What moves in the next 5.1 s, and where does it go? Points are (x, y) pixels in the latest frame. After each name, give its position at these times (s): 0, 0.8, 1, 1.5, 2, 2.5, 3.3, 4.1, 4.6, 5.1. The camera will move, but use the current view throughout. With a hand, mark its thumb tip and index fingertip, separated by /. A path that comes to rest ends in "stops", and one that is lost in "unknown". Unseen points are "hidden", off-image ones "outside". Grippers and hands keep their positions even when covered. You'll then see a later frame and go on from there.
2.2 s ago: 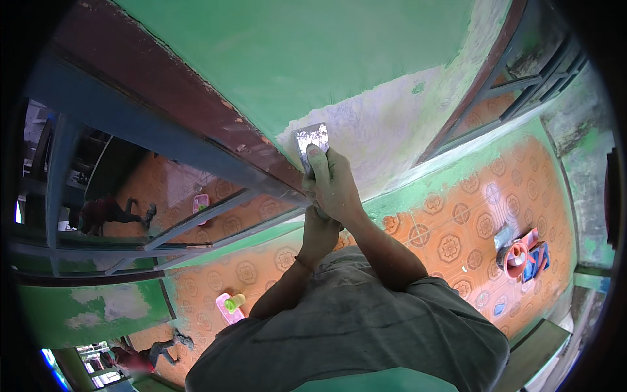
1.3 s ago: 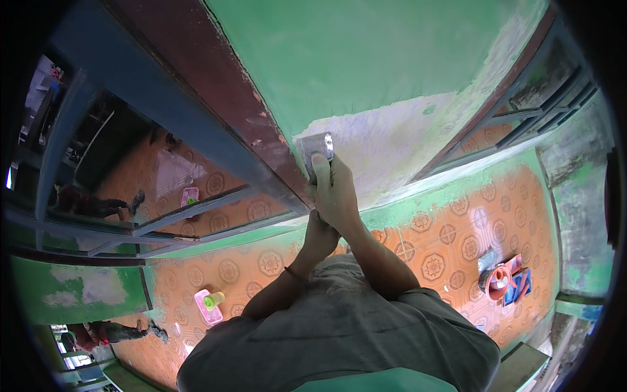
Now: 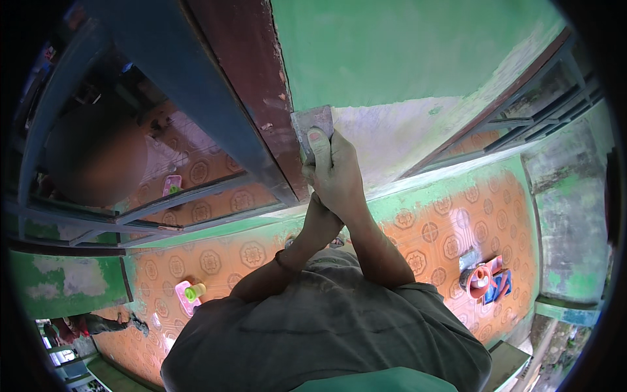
metal paint scraper: (316, 152) (332, 172) (348, 149) (357, 118) (350, 130) (363, 112) (341, 154) (339, 166) (345, 153) (343, 153)
left hand: (349, 207)/(349, 201) (344, 212)/(343, 213) (350, 203)/(341, 184) (353, 203)/(346, 202) (348, 206)/(343, 204) (342, 209)/(338, 208) (329, 217)/(325, 216) (308, 232)/(307, 231) (293, 224)/(293, 225) (289, 219)/(289, 220)
right hand: (316, 136)/(309, 156) (330, 150)/(322, 159) (341, 140)/(340, 130) (343, 116)/(350, 112) (347, 127)/(353, 123) (341, 121)/(355, 121) (333, 152)/(341, 151) (328, 164)/(339, 166) (334, 149)/(345, 149) (340, 158)/(340, 156)

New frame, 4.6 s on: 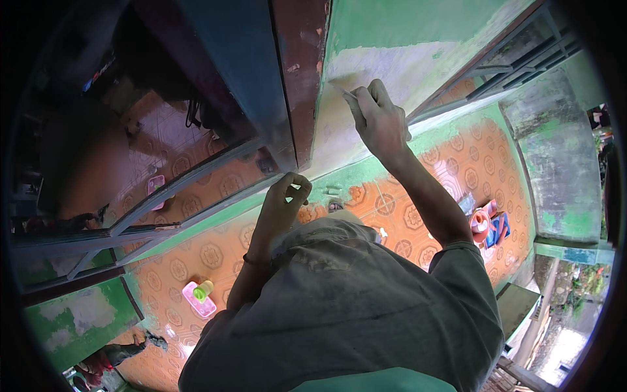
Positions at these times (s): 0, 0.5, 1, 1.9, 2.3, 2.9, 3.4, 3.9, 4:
metal paint scraper: (357, 101) (351, 103) (346, 109) (337, 128) (338, 140) (350, 104) (336, 125) (327, 146) (326, 156)
left hand: (308, 186)/(307, 188) (302, 182)/(302, 183) (274, 285)/(280, 276) (232, 313)/(239, 309) (242, 315)/(251, 311) (229, 311)/(237, 310) (226, 291)/(235, 288) (190, 290)/(200, 289) (200, 292)/(210, 291)
right hand: (344, 99)/(356, 98) (349, 108)/(350, 105) (344, 108)/(348, 105) (332, 126)/(332, 122) (334, 142)/(326, 129) (343, 106)/(329, 81) (331, 125)/(322, 97) (319, 150)/(315, 128) (320, 162)/(315, 146)

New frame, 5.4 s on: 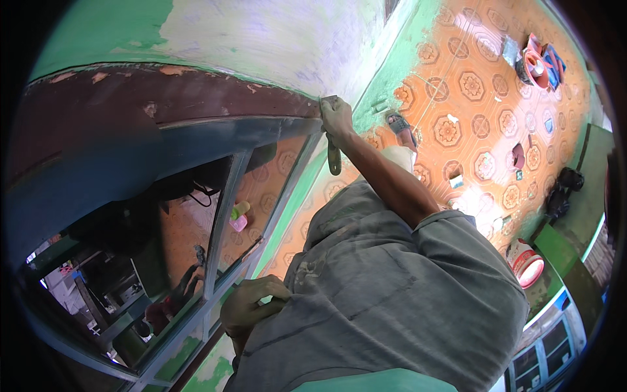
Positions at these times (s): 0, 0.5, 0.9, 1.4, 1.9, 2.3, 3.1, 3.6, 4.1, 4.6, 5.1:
metal paint scraper: (332, 132) (321, 130) (354, 110) (373, 152) (403, 119) (421, 83) (416, 60) (381, 60) outside outside outside
left hand: (287, 307)/(291, 299) (273, 303)/(276, 298) (301, 294)/(306, 285) (327, 295)/(332, 290) (389, 272)/(397, 265) unknown
right hand: (323, 101)/(321, 108) (304, 93)/(305, 100) (328, 77)/(326, 81) (350, 133)/(347, 131) (387, 112)/(380, 107) (408, 77)/(402, 76) (406, 56)/(405, 57) (366, 43)/(363, 46) outside outside outside

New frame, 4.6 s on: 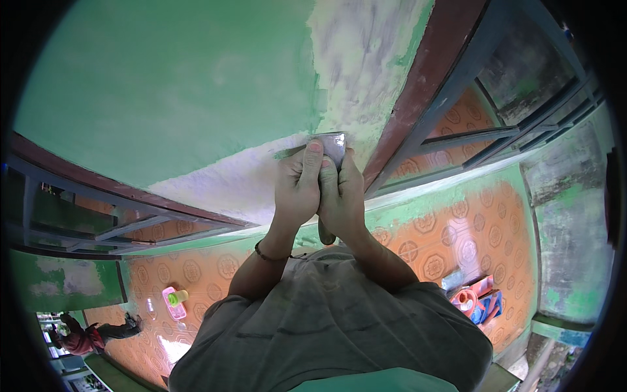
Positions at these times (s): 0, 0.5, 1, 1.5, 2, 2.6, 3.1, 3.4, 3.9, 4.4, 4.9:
metal paint scraper: (329, 172) (331, 171) (333, 153) (336, 160) (338, 156) (341, 158) (342, 155) (343, 149) (344, 156) (339, 163) (335, 141)
left hand: (314, 144)/(331, 171) (316, 149)/(331, 171) (314, 135)/(331, 158) (318, 136)/(331, 161) (317, 125)/(331, 157) (314, 108)/(338, 149) (327, 130)/(361, 156) (325, 120)/(361, 147) (329, 123)/(358, 148) (323, 125)/(355, 153) (319, 119)/(354, 150)
right hand: (327, 158)/(322, 157) (326, 159)/(321, 152) (328, 146)/(325, 137) (332, 145)/(323, 136) (336, 140)/(327, 130) (341, 164)/(326, 163) (344, 188)/(333, 206) (348, 182)/(332, 209) (344, 183)/(336, 206) (342, 186)/(335, 212) (337, 181)/(328, 206)

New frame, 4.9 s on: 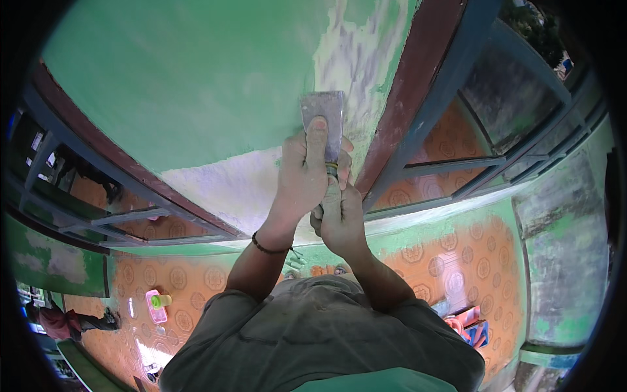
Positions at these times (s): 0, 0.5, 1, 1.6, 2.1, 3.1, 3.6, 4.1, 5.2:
metal paint scraper: (327, 153) (327, 182) (332, 170) (330, 181) (332, 170) (335, 180) (339, 175) (336, 156) (330, 149)
left hand: (316, 132)/(343, 163) (322, 138)/(344, 168) (320, 144)/(346, 170) (322, 147)/(345, 171) (320, 150)/(345, 171) (329, 143)/(351, 167) (334, 142)/(357, 168) (326, 130)/(353, 159) (317, 119)/(348, 152)
right hand: (326, 188)/(317, 211) (328, 192)/(319, 214) (333, 196)/(324, 217) (331, 199)/(322, 219) (332, 200)/(322, 219) (335, 196)/(326, 217) (338, 197)/(331, 214) (336, 189)/(329, 208) (328, 186)/(317, 203)

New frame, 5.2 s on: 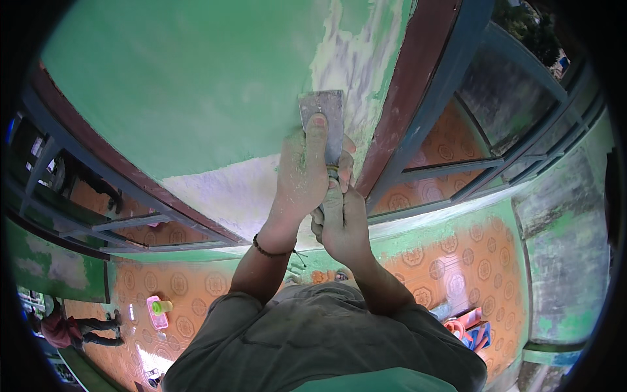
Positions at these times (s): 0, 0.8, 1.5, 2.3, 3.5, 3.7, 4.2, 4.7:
metal paint scraper: (328, 155) (327, 163) (324, 164) (327, 238) (318, 190) (317, 183) (317, 181) (322, 190)
left hand: (315, 126)/(345, 158) (315, 111)/(345, 146) (312, 108)/(342, 146) (327, 226)/(332, 238) (307, 161)/(326, 182) (307, 159)/(325, 180) (309, 157)/(328, 181) (316, 158)/(332, 176)
right hand: (327, 191)/(316, 209) (327, 182)/(315, 203) (323, 177)/(312, 197) (328, 248)/(329, 261) (320, 203)/(310, 227) (320, 203)/(308, 222) (319, 205)/(310, 226) (325, 204)/(312, 224)

